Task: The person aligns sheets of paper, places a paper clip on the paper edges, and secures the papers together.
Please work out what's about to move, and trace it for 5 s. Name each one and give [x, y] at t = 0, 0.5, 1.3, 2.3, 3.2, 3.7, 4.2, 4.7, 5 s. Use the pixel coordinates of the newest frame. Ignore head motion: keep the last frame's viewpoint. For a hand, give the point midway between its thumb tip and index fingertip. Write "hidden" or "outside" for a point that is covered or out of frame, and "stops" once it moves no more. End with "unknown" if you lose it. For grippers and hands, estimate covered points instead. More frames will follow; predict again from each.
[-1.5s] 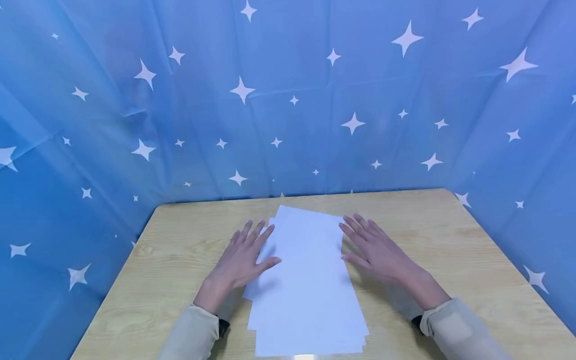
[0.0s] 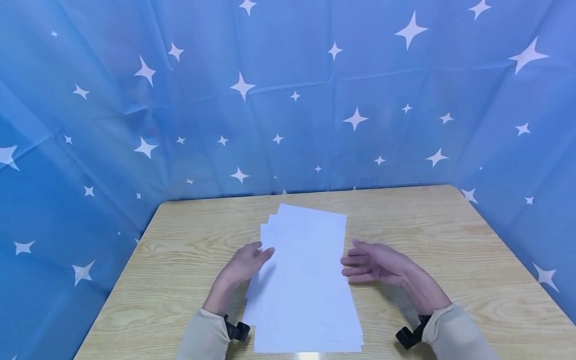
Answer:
stack of white paper sheets: [304, 280] [301, 280] [301, 280] [301, 281] [308, 262] [308, 234] [312, 202] [315, 205] [307, 218]
left hand: [274, 247] [275, 250] [277, 253] [277, 255] [272, 237] [273, 220] [267, 214] [275, 216] [277, 217]
right hand: [358, 249] [360, 247] [348, 254] [343, 258] [346, 244] [353, 229] [362, 226] [355, 223] [350, 224]

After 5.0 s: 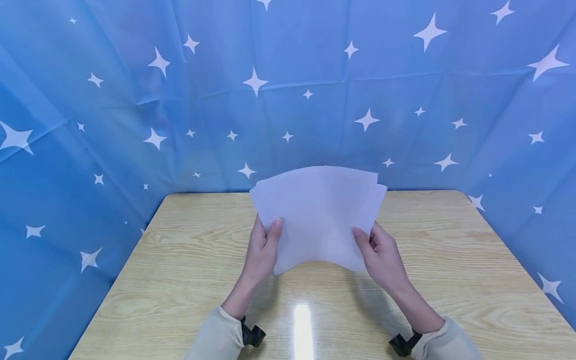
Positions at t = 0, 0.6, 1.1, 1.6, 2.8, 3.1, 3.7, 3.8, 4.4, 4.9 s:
stack of white paper sheets: [319, 217] [322, 223] [324, 226] [324, 224] [322, 221] [323, 221] [324, 225] [325, 225] [327, 226] [328, 228]
right hand: [360, 225] [362, 225] [367, 225] [368, 225] [364, 229] [364, 229] [367, 227] [369, 227] [376, 224] [376, 224]

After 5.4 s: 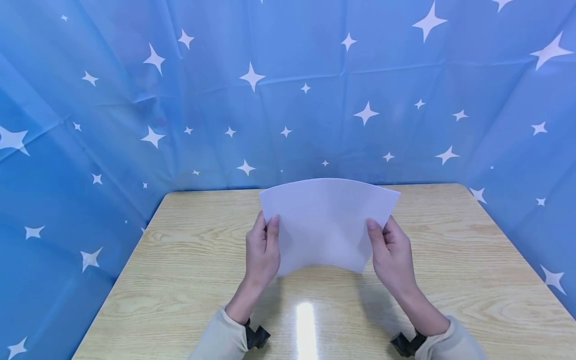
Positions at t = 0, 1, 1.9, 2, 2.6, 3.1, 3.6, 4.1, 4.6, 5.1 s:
stack of white paper sheets: [326, 225] [324, 224] [324, 227] [324, 227] [324, 227] [324, 228] [320, 245] [312, 256] [324, 259] [326, 266]
left hand: [287, 218] [286, 218] [286, 218] [286, 218] [285, 217] [285, 218] [287, 215] [287, 217] [292, 215] [296, 229]
right hand: [375, 219] [414, 247] [407, 251] [407, 252] [406, 250] [405, 249] [405, 250] [399, 240] [375, 232] [375, 237]

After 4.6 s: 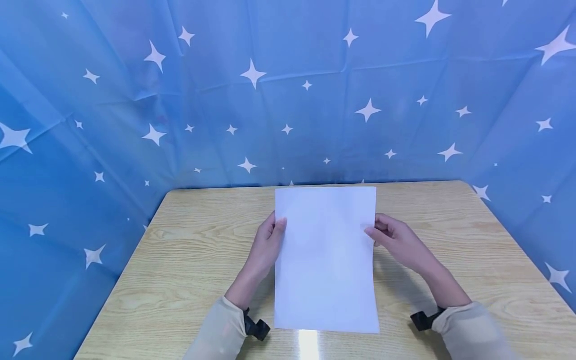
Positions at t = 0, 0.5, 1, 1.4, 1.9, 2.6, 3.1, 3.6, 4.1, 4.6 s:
stack of white paper sheets: [326, 257] [327, 264] [324, 266] stops
small red paper clip: [401, 249] [401, 249] [401, 249] [401, 249] [401, 249] [401, 249] [401, 249] [402, 250] [397, 246] [391, 222]
left hand: [293, 213] [297, 227] [296, 231] stops
right hand: [376, 230] [376, 235] [380, 229] [414, 236] [407, 247] [406, 245] [407, 247] [408, 247] [407, 243] [402, 220]

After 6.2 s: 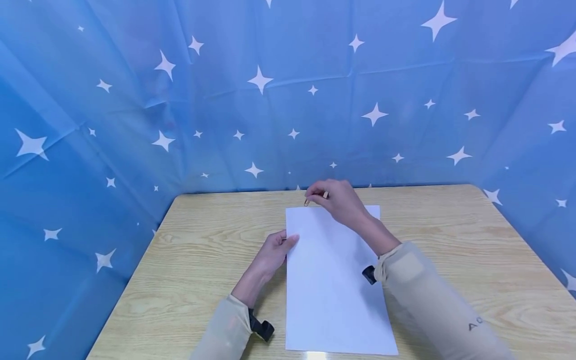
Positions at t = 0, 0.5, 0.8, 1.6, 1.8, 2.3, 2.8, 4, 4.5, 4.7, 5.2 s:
small red paper clip: [307, 202] [297, 205] [294, 206] [294, 206] [294, 206] [293, 208] stops
right hand: [315, 198] [306, 201] [301, 202] [303, 203] [302, 203] [300, 205] stops

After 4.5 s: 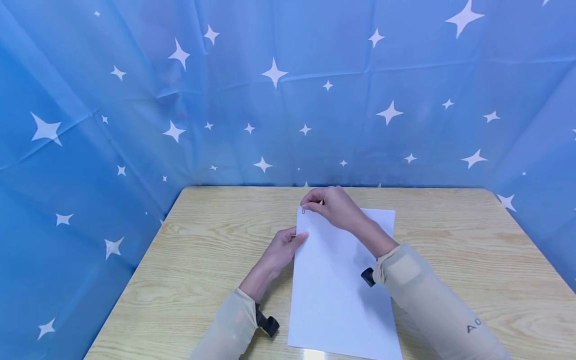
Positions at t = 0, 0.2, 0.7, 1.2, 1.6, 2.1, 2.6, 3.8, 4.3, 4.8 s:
stack of white paper sheets: [343, 280] [343, 281] [343, 280] [344, 281] [344, 281] [344, 280] [343, 279] [343, 272] [345, 268] [342, 273]
left hand: [318, 233] [318, 233] [318, 234] [318, 234] [318, 235] [318, 234] [316, 232] [313, 231] [305, 242] [308, 246]
right hand: [310, 207] [310, 208] [311, 207] [308, 211] [308, 211] [310, 209] [362, 189] [390, 245] [392, 241] [388, 245]

